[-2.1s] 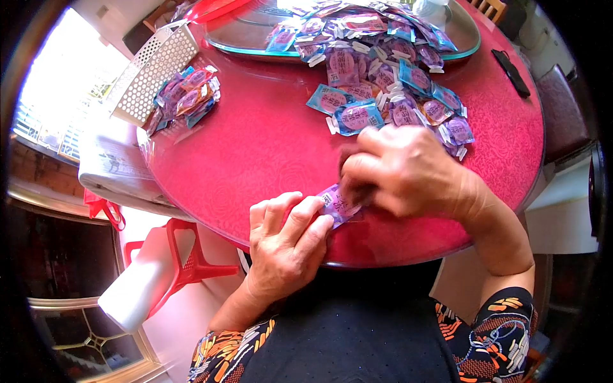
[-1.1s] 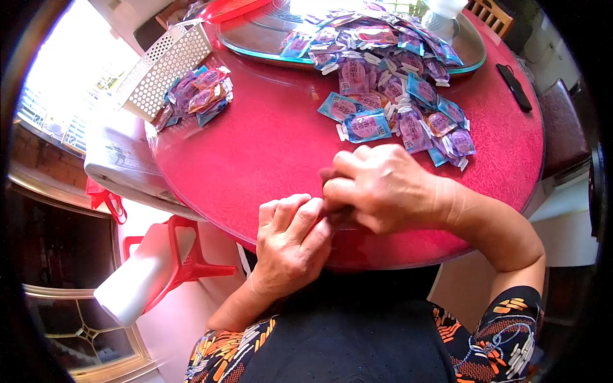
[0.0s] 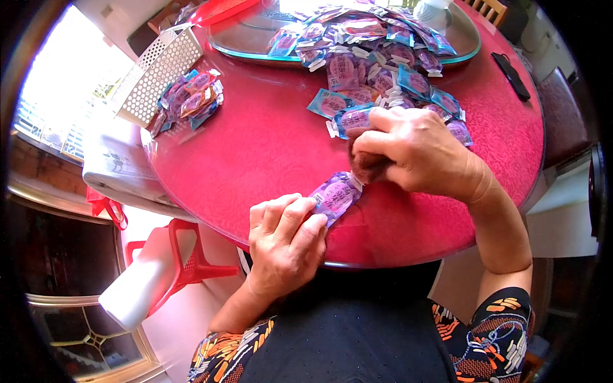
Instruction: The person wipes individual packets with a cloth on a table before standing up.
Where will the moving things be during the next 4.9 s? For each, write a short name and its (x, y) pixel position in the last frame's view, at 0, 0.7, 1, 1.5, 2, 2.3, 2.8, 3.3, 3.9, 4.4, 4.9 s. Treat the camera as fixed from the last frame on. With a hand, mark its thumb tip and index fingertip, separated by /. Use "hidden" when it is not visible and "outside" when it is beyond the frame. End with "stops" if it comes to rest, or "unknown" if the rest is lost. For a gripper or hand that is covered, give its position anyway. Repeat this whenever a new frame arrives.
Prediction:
brown cloth: (369, 161) (338, 180) (334, 181) (364, 160) (372, 155) (372, 154) (371, 154) (372, 155) (348, 192) (347, 182) (344, 178)
purple spouted packet: (335, 197) (327, 203) (323, 204) (333, 197) (335, 195) (335, 195) (333, 191) (340, 201) (333, 206) stops
left hand: (319, 228)/(323, 217) (319, 230)/(323, 215) (318, 229)/(322, 215) (327, 233)/(324, 216) (322, 230)/(323, 220) (318, 230)/(325, 219) (311, 221)/(315, 214) (304, 210)/(304, 202) (329, 223)/(331, 208) (325, 221)/(325, 206) (326, 219)/(323, 209)
right hand: (372, 170)/(368, 161) (346, 191)/(341, 176) (343, 194)/(337, 176) (363, 174)/(361, 156) (373, 167)/(372, 149) (376, 166)/(373, 149) (376, 166)/(373, 148) (377, 166)/(374, 148) (353, 207)/(351, 191) (358, 190)/(350, 177) (352, 187)/(348, 172)

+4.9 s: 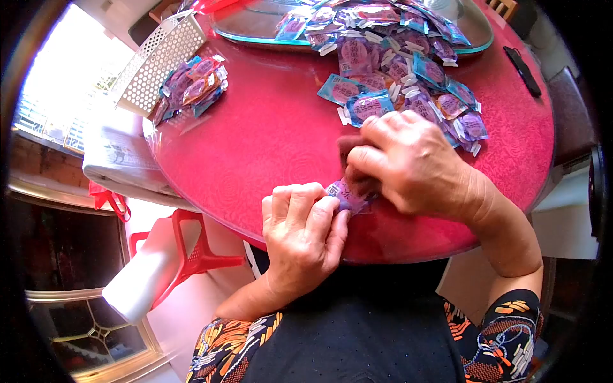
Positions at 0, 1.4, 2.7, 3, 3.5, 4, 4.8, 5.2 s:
brown cloth: (358, 169) (374, 163) (380, 174) (385, 180) (380, 151) (342, 185) (359, 158) (362, 149)
purple spouted packet: (349, 196) (350, 191) (352, 178) (357, 178) (351, 192) (348, 211) (354, 188) (357, 176)
left hand: (337, 212)/(336, 201) (329, 211)/(333, 199) (343, 223)/(352, 204) (352, 230)/(358, 209) (346, 229)/(345, 217) (345, 235)/(344, 223) (345, 236)/(344, 215) (342, 233)/(343, 207)
right hand: (367, 178)/(362, 163) (383, 167)/(377, 160) (383, 185)/(374, 164) (389, 191)/(380, 169) (385, 170)/(380, 157) (357, 195)/(345, 186) (372, 169)/(356, 152) (371, 171)/(358, 145)

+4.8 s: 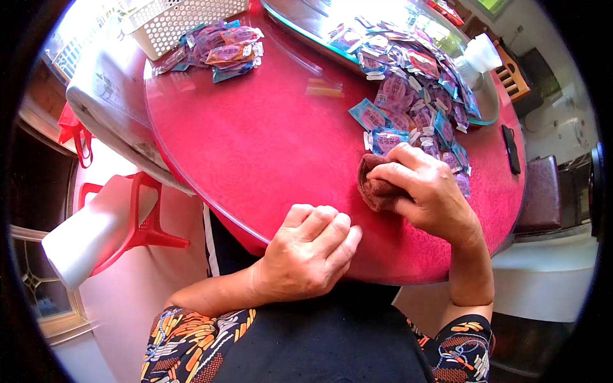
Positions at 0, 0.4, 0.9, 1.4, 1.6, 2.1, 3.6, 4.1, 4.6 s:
brown cloth: (378, 185) (386, 178) (381, 182) (390, 176) (379, 212) (373, 181) (414, 153) (414, 161) (413, 165)
purple spouted packet: (366, 209) (371, 199) (366, 215) (367, 213) (361, 210) (366, 214) (382, 217) stops
left hand: (344, 250)/(355, 232) (342, 247)/(358, 225) (344, 254)/(353, 227) (346, 251)/(355, 225) (346, 249)/(357, 225) (345, 248)/(358, 223) (401, 137)/(402, 116) (403, 160)/(399, 126) (409, 177)/(408, 131)
right hand: (384, 197)/(380, 179) (385, 199)/(384, 174) (389, 195)/(383, 184) (392, 188)/(390, 172) (390, 222)/(383, 212) (375, 194)/(376, 180) (422, 177)/(442, 132) (420, 177)/(436, 142) (420, 176)/(431, 149)

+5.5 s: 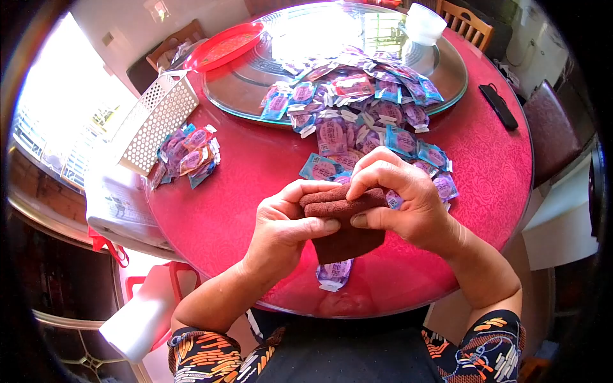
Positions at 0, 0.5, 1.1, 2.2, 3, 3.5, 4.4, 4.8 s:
brown cloth: (344, 222) (341, 220) (335, 223) (346, 206) (342, 226) (355, 208) (335, 257) (349, 219)
left hand: (332, 225)/(332, 185) (330, 224)/(329, 187) (315, 204)/(318, 182) (355, 249)/(336, 181) (348, 241)/(345, 211) (317, 238)/(303, 210) (331, 293)/(333, 280) (310, 270)/(329, 255)
right hand: (355, 222)/(356, 197) (354, 223)/(363, 206) (358, 247)/(329, 211) (358, 210)/(370, 193) (350, 248)/(321, 182) (353, 218)/(340, 197) (352, 268)/(343, 267) (357, 228)/(348, 224)

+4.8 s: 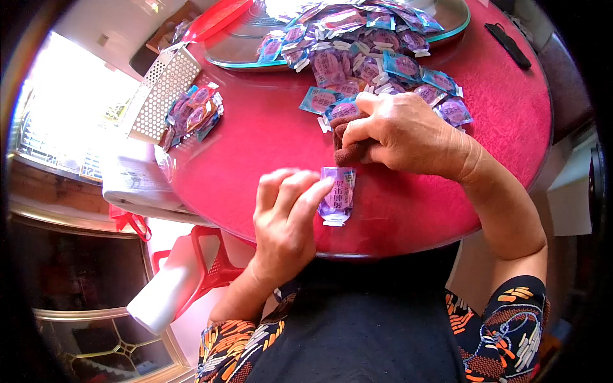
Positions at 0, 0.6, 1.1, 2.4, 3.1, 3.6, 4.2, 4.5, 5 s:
brown cloth: (351, 142) (340, 187) (352, 157) (345, 143) (354, 143) (354, 145) (358, 145) (366, 125) (348, 135)
purple spouted packet: (337, 194) (324, 183) (336, 188) (333, 183) (305, 164) (203, 125) (201, 112) stops
blue spouted packet: (344, 112) (344, 112) (344, 112) (344, 112) (344, 112) (344, 112) (344, 112) (332, 133) (353, 179)
left hand: (312, 199)/(328, 178) (322, 201)/(321, 189) (328, 205)/(321, 188) (328, 205)/(317, 184) (301, 183)/(285, 174) (208, 136)/(199, 131) (290, 131)/(291, 114) (322, 174)/(322, 147) (337, 220)/(330, 198)
right hand: (360, 151)/(350, 148) (353, 200)/(350, 189) (362, 167)/(358, 162) (354, 162)/(347, 157) (371, 161)/(359, 147) (370, 161)/(359, 150) (374, 168)/(361, 149) (379, 141)/(371, 129) (355, 152)/(350, 145)

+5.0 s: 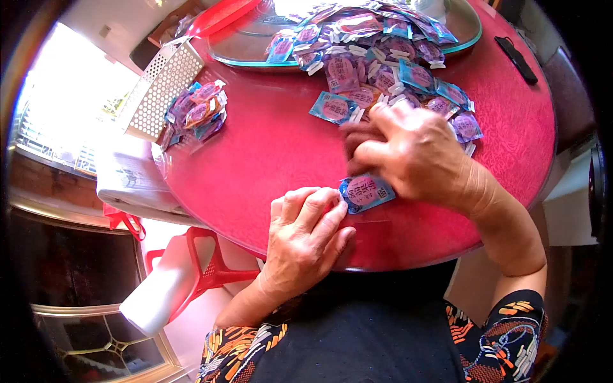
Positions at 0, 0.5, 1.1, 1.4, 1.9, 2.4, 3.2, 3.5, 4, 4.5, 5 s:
brown cloth: (362, 146) (350, 194) (368, 157) (370, 174) (366, 223) (373, 206) (378, 180) (369, 185) (378, 166) (354, 187) (344, 202)
blue spouted packet: (365, 191) (365, 192) (365, 192) (364, 198) (351, 204) (357, 221) (357, 206) (352, 207) (353, 205) (347, 211) hidden
left hand: (346, 232)/(341, 211) (343, 229)/(338, 206) (346, 231)/(346, 207) (345, 224)/(339, 205) (339, 218)/(339, 193) (342, 229)/(339, 206) (333, 237)/(345, 219) (346, 231)/(338, 214) (342, 224)/(333, 203) (341, 223)/(331, 199) (339, 223)/(329, 199)
right hand: (369, 165)/(364, 157) (373, 211)/(366, 205) (388, 176)/(367, 162) (390, 194)/(372, 179) (389, 246)/(380, 233) (405, 233)/(377, 222) (393, 204)/(377, 188) (384, 208)/(366, 197) (393, 186)/(377, 173) (375, 199)/(361, 194) (362, 218)/(348, 208)

